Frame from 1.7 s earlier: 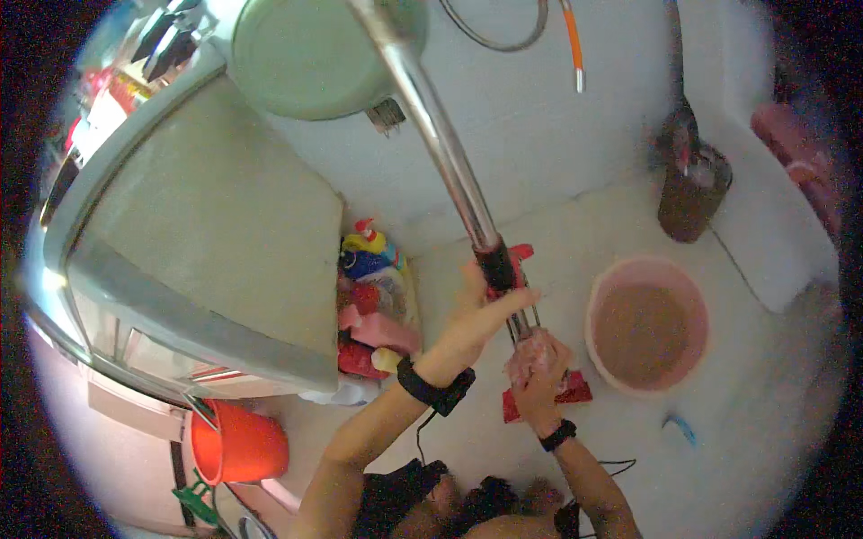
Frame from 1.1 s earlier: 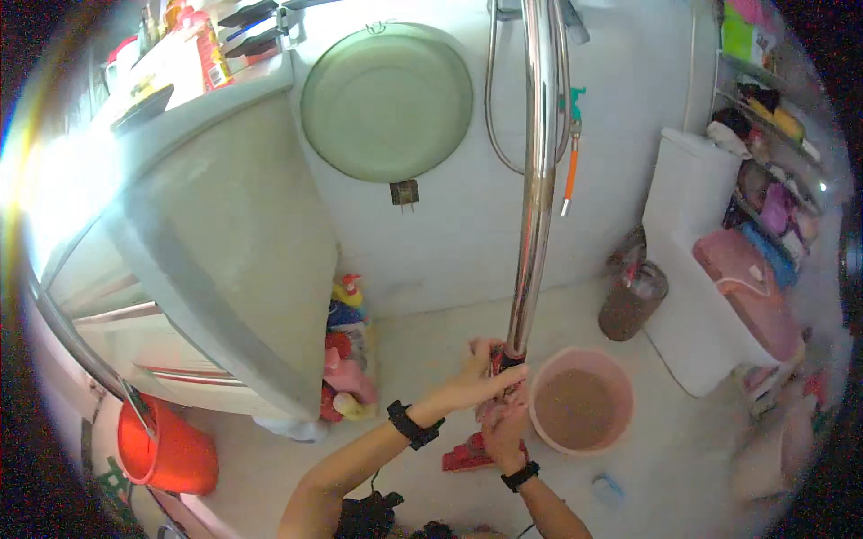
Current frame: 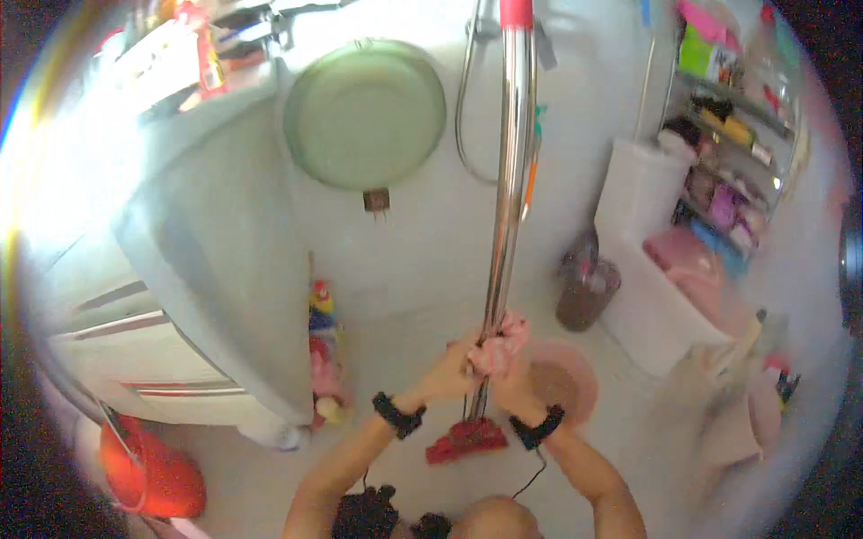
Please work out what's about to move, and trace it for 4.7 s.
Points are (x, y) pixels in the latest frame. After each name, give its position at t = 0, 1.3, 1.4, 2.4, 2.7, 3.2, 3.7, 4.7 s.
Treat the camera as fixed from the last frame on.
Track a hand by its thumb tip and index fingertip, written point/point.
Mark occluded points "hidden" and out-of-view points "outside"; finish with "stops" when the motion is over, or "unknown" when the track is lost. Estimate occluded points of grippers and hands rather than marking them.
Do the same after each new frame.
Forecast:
red sponge mop with steel handle: (488, 337) (215, 261) (209, 267) (300, 323) (364, 350) (558, 368) (430, 235) (364, 221)
pink and white cloth: (498, 348) (537, 286) (532, 285) (387, 309) (420, 337) (557, 404) (600, 321) (617, 350)
left hand: (489, 367)/(495, 339) (189, 213)/(213, 242) (177, 219)/(205, 250) (348, 294)/(336, 300) (418, 348)/(401, 330) (573, 402)/(568, 367) (493, 272)/(468, 248) (395, 215)/(381, 222)
right hand: (482, 344)/(483, 316) (541, 292)/(534, 270) (539, 295)/(532, 277) (387, 337)/(383, 277) (416, 370)/(414, 323) (559, 406)/(567, 396) (603, 319)/(617, 307) (614, 350)/(627, 333)

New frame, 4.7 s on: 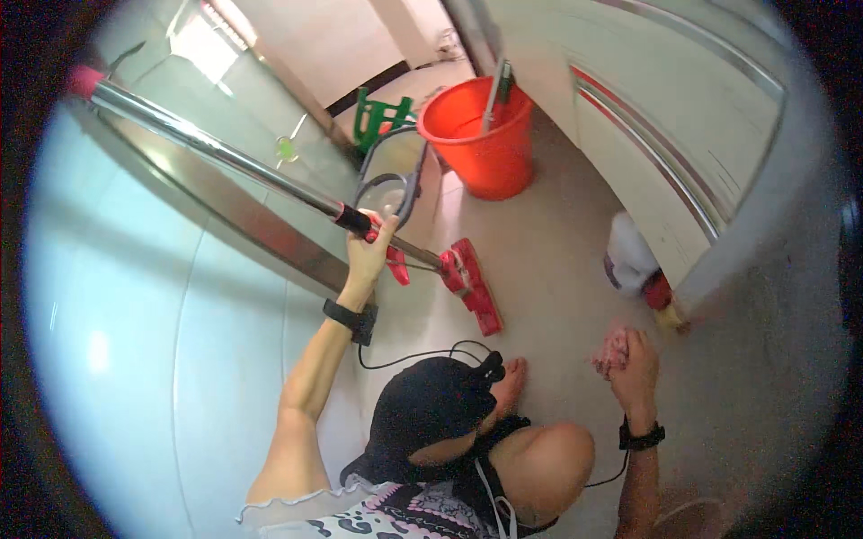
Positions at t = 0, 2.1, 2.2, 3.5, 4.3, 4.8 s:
red sponge mop with steel handle: (364, 225) (285, 295) (291, 286) stops
pink and white cloth: (614, 350) (592, 410) (593, 407) (658, 419) (685, 444) hidden
round string mop with blue grip and white tip: (491, 101) (491, 101) (491, 101) (491, 101) (527, 51) (520, 54)
left hand: (394, 219)/(381, 226) (289, 307)/(276, 300) (293, 321)/(277, 315) (501, 169)/(494, 164) (524, 75)/(518, 77) (524, 74)/(522, 77)
right hand: (610, 351)/(623, 334) (589, 400)/(590, 397) (591, 397)/(590, 395) (660, 406)/(653, 412) (683, 425)/(677, 445) (689, 444)/(682, 459)

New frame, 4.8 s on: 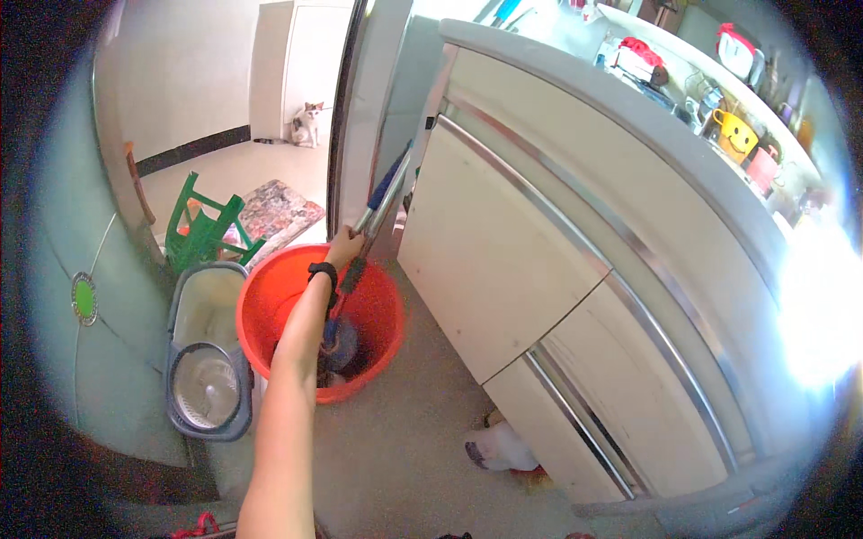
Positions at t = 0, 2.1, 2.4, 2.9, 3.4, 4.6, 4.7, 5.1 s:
pink and white cloth: hidden outside outside outside outside (484, 502) (503, 506) (506, 517)
round string mop with blue grip and white tip: (364, 222) (430, 307) (451, 359) (479, 441) (591, 502) (505, 484) (515, 485) outside
left hand: (360, 234)/(355, 235) (494, 347)/(478, 371) (492, 396)/(481, 387) (532, 442)/(508, 440) (625, 503)/(608, 503) (506, 504)/(510, 475) (515, 533)/(523, 494) (168, 267)/(258, 250)
right hand: outside outside outside outside/(544, 534) outside (491, 509)/(500, 478) (503, 517)/(515, 483) (500, 521)/(510, 499)

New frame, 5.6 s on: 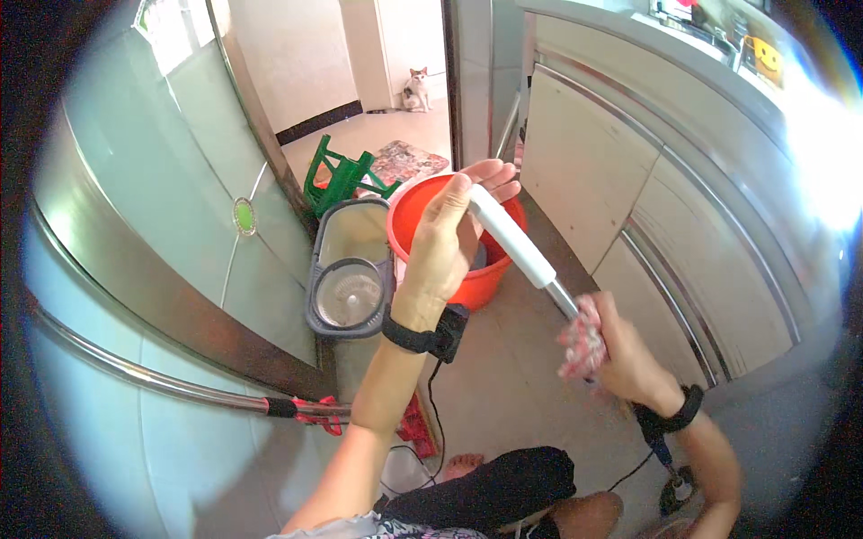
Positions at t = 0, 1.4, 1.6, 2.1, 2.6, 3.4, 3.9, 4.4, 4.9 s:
pink and white cloth: (583, 342) (622, 290) (619, 289) (614, 270) (638, 289) (628, 308) (626, 389) (607, 392) (646, 447)
round string mop with blue grip and white tip: (591, 344) (625, 329) (621, 322) (631, 323) (634, 324) (627, 331) (649, 384) (641, 399) (635, 415)
left hand: (458, 175)/(494, 164) (584, 290)/(586, 255) (587, 289)/(574, 243) (589, 287)/(572, 246) (601, 294)/(579, 250) (594, 295)/(583, 263) (541, 276)/(561, 261) (524, 279)/(547, 275) (508, 278)/(529, 276)
right hand: (578, 344)/(582, 321) (608, 283)/(599, 261) (602, 286)/(590, 264) (608, 248)/(592, 265) (621, 296)/(602, 252) (609, 321)/(609, 266) (620, 391)/(635, 365) (594, 401)/(602, 377) (636, 444)/(638, 435)

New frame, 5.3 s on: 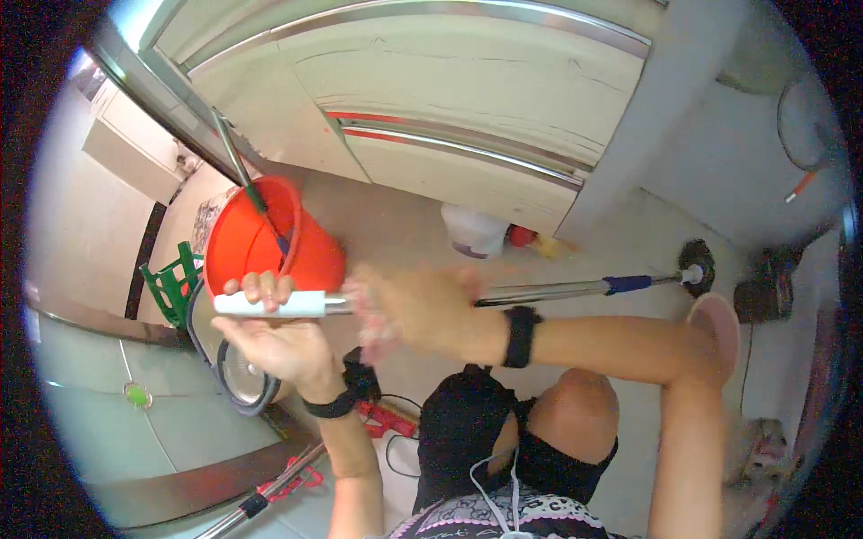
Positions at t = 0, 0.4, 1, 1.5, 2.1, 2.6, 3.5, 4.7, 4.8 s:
pink and white cloth: (369, 313) (569, 296) (329, 325) (556, 299) (513, 319) (544, 319) (516, 322) (475, 330) (482, 317)
round string mop with blue grip and white tip: (512, 294) (522, 294) (522, 293) (502, 295) (482, 311) (464, 314) (459, 317) (448, 333) (448, 333)
left hand: (214, 308)/(229, 288) (205, 304)/(226, 287) (192, 306)/(216, 292) (150, 316)/(175, 280) (317, 273)/(354, 331) (307, 281)/(341, 334) (299, 279)/(327, 336) (287, 314)/(310, 359) (286, 317)/(310, 362)
right hand: (364, 327)/(357, 293) (560, 305)/(555, 288) (323, 322)/(331, 295) (543, 301)/(545, 291) (512, 318)/(510, 292) (534, 321)/(529, 301) (508, 335)/(508, 313) (471, 350)/(453, 340) (459, 332)/(452, 343)

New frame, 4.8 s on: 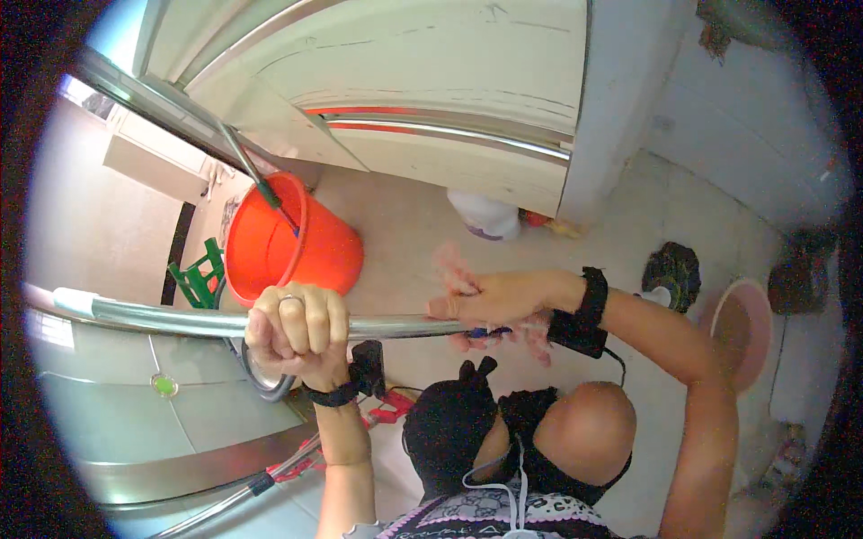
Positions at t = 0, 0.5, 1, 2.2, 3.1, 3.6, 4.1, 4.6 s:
pink and white cloth: (472, 307) (592, 308) (528, 302) (598, 293) (561, 346) (554, 316) (560, 329) (562, 329)
round string mop with blue grip and white tip: (425, 326) (457, 318) (464, 309) (453, 291) (412, 316) (409, 299) (414, 321) (450, 306)
left hand: (252, 312)/(283, 353) (238, 289)/(265, 339) (232, 272)/(250, 322) (262, 295)/(300, 282) (394, 269)/(404, 321) (388, 240)/(388, 288) (405, 254)/(407, 319) (419, 230)/(418, 306)
right hand: (443, 323)/(442, 334) (590, 316)/(590, 303) (522, 315)/(523, 294) (589, 301)/(593, 288) (567, 336)/(566, 320) (548, 319)/(546, 312) (549, 346)/(551, 321) (547, 341)/(558, 315)

